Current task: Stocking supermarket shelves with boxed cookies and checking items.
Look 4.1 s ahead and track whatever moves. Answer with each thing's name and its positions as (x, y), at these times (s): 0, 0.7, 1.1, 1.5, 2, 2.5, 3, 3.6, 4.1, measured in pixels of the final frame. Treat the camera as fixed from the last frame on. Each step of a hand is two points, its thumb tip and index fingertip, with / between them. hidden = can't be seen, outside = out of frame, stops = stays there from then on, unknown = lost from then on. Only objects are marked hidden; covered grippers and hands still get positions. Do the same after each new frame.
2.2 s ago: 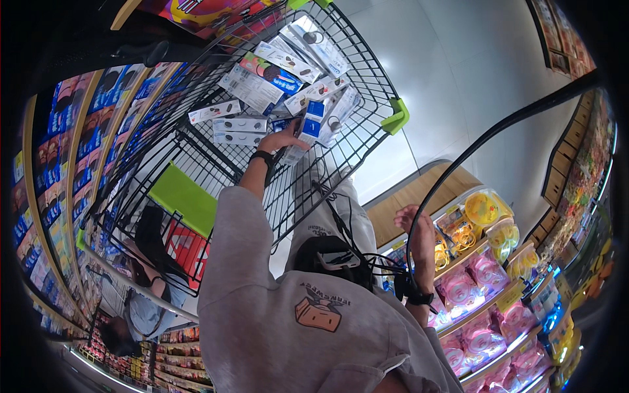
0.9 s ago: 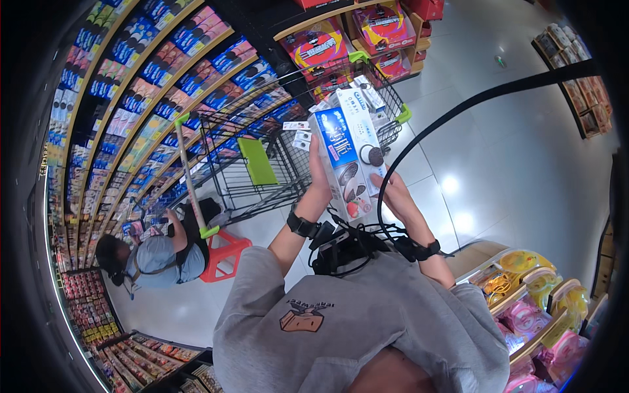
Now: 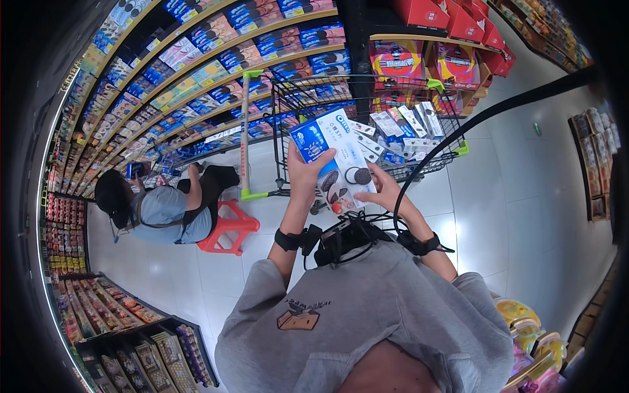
blue and white strawberry Oreo box: (322, 167) (303, 169) (303, 179) (304, 188) (304, 196) (304, 197) (276, 163) (285, 164) (290, 165)
white zero-sugar Oreo box: (349, 155) (339, 159) (341, 170) (343, 176) (345, 182) (343, 183) (334, 168) (340, 171) (348, 172)
left hand: (335, 148)/(315, 131) (320, 180)/(291, 141) (319, 191)/(291, 154) (318, 200)/(289, 160) (322, 204)/(290, 165) (323, 203)/(292, 167) (250, 132)/(258, 125) (268, 152)/(280, 140) (260, 143)/(279, 135)
right hand: (357, 195)/(360, 167) (338, 200)/(338, 166) (336, 206)/(337, 178) (333, 202)/(336, 182) (335, 198)/(335, 176) (334, 199)/(333, 178) (343, 187)/(351, 149) (348, 187)/(354, 157) (358, 187)/(362, 156)

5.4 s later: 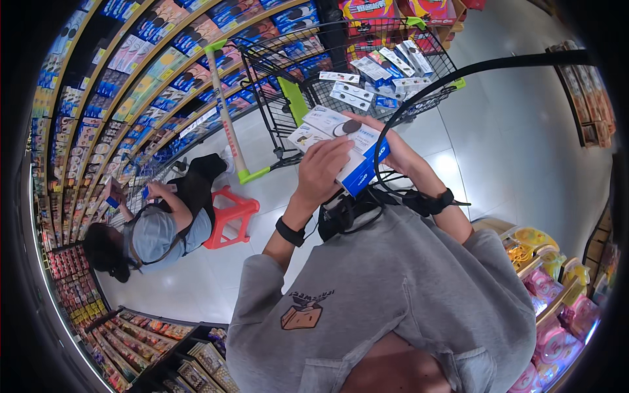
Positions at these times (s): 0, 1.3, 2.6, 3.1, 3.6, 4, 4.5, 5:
blue and white strawberry Oreo box: (329, 157) (299, 163) (350, 214) (346, 190) (290, 143) (291, 167) (290, 208) (223, 226)
white zero-sugar Oreo box: (346, 133) (319, 122) (384, 193) (376, 170) (293, 111) (294, 134) (295, 170) (220, 192)
left hand: (352, 165)/(347, 152) (266, 135)/(281, 126) (357, 156)/(374, 156) (341, 141)/(362, 135) (263, 118)/(260, 112) (255, 149)/(246, 141) (251, 194)/(234, 187) (183, 222)/(176, 210)
right hand: (368, 116)/(349, 111) (365, 125)/(362, 108) (382, 136)/(364, 120) (377, 130)/(362, 116) (339, 137)/(341, 104) (340, 155)/(338, 123) (349, 193)/(336, 145) (274, 211)/(263, 163)

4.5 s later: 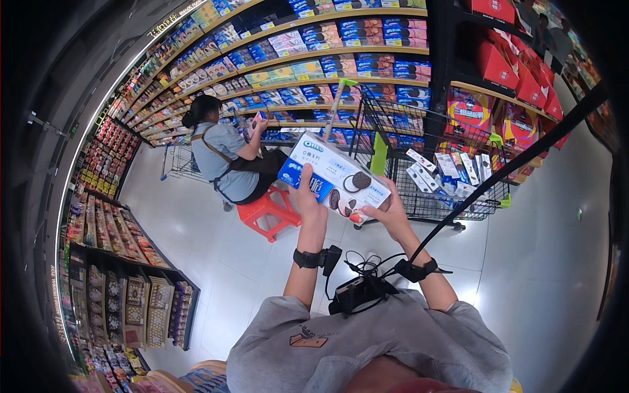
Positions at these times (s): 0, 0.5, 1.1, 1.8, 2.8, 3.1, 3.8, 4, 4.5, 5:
blue and white strawberry Oreo box: (322, 192) (277, 178) (261, 155) (231, 45) (270, 22) (275, 22) (269, 22) (270, 21) (268, 26) (265, 26)
white zero-sugar Oreo box: (341, 171) (290, 157) (270, 138) (321, 90) (312, 94) (316, 90) (297, 76) (295, 76) (305, 82) (313, 83)
left hand: (308, 163)/(300, 158) (256, 155)/(255, 150) (245, 142)/(246, 129) (214, 52)/(211, 48) (257, 21)/(252, 20) (268, 21)/(269, 15) (265, 23)/(268, 18) (263, 24)/(267, 19) (263, 24)/(267, 17) (255, 23)/(260, 18)
right hand: (364, 207)/(375, 176) (312, 190)/(326, 161) (284, 163)/(300, 142) (325, 117)/(336, 108) (304, 110)/(322, 105) (307, 106)/(322, 100) (293, 89)/(309, 83) (292, 90)/(310, 84) (298, 94)/(318, 91) (308, 93)/(324, 92)

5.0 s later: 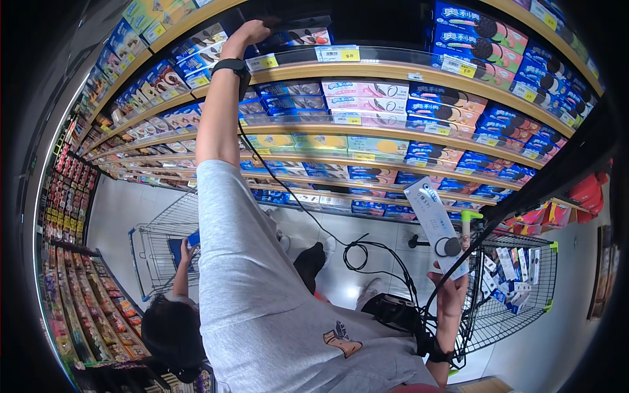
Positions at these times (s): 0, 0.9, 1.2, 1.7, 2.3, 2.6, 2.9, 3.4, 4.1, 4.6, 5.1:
blue and white strawberry Oreo box: (290, 38) (299, 34) stops
white zero-sugar Oreo box: (436, 228) (422, 221) (414, 217) (434, 215) (448, 239) (458, 242) (467, 248) (473, 249) (461, 249) (447, 249) (451, 252)
left hand: (268, 29)/(279, 18) (282, 33)/(282, 24) (383, 172)/(410, 157) (416, 229)/(426, 188) (432, 245)/(447, 184) (440, 243)/(457, 188) (447, 245)/(465, 190) (456, 249)/(476, 200) (443, 238)/(447, 210) (424, 241)/(426, 216) (430, 243)/(432, 220)
right hand: (447, 273)/(456, 254) (432, 268)/(447, 246) (427, 261)/(437, 241) (440, 262)/(456, 243) (467, 275)/(471, 256) (472, 279)/(481, 260) (479, 284)/(483, 265) (484, 285)/(488, 268) (485, 281)/(476, 266) (476, 277)/(464, 266) (478, 281)/(469, 269)

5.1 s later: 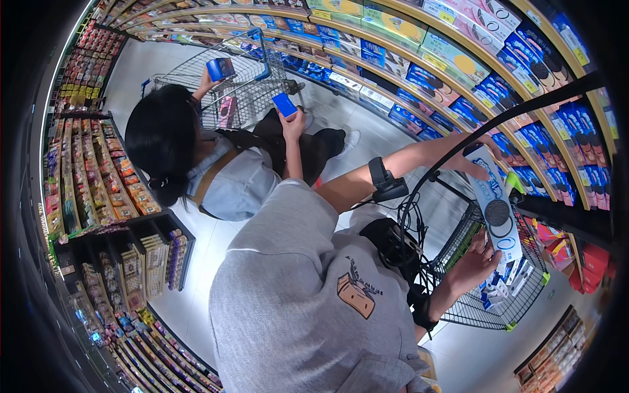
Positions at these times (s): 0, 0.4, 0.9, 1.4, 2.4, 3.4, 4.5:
white zero-sugar Oreo box: (493, 203) (484, 202) (485, 200) (478, 195) (483, 191) (451, 254) (489, 268)
left hand: (485, 179)/(495, 158) (478, 182)/(496, 154) (539, 67)/(541, 37) outside unknown
right hand: (498, 253)/(495, 234) (493, 248)/(494, 235) (495, 249)/(503, 240) (494, 247)/(502, 240) (501, 241)/(505, 228) (459, 311)/(464, 299) (462, 373)/(462, 366)

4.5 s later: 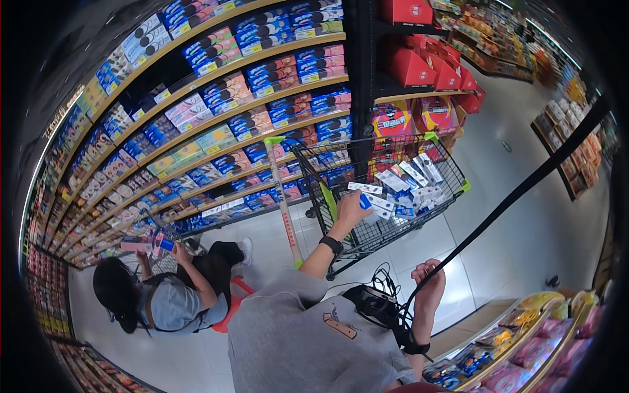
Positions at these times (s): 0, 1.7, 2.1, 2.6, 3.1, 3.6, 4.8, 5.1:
white zero-sugar Oreo box: (362, 201) (350, 225) (361, 229) stops
green, pink and blue Oreo box: (404, 177) (404, 177) (404, 177) (404, 175) (402, 180) (424, 169) (475, 175) (474, 168)
white Oreo box with blue ends: hidden (433, 192) (433, 192) (433, 192) (433, 192) (433, 192) (431, 212) (416, 212)
left hand: (371, 209)/(361, 194) (344, 216)/(340, 211) (394, 198)/(389, 195) (410, 186)/(396, 177) (407, 186)/(392, 188) (417, 177)/(418, 182) (425, 204)/(424, 210) (411, 214)/(400, 213)
right hand: (439, 262)/(426, 260) (495, 183)/(492, 187) (493, 185)/(491, 188) (493, 192)/(489, 195) (490, 189)/(486, 192) (492, 186)/(487, 189) (492, 197)/(489, 202) (491, 190)/(488, 195)

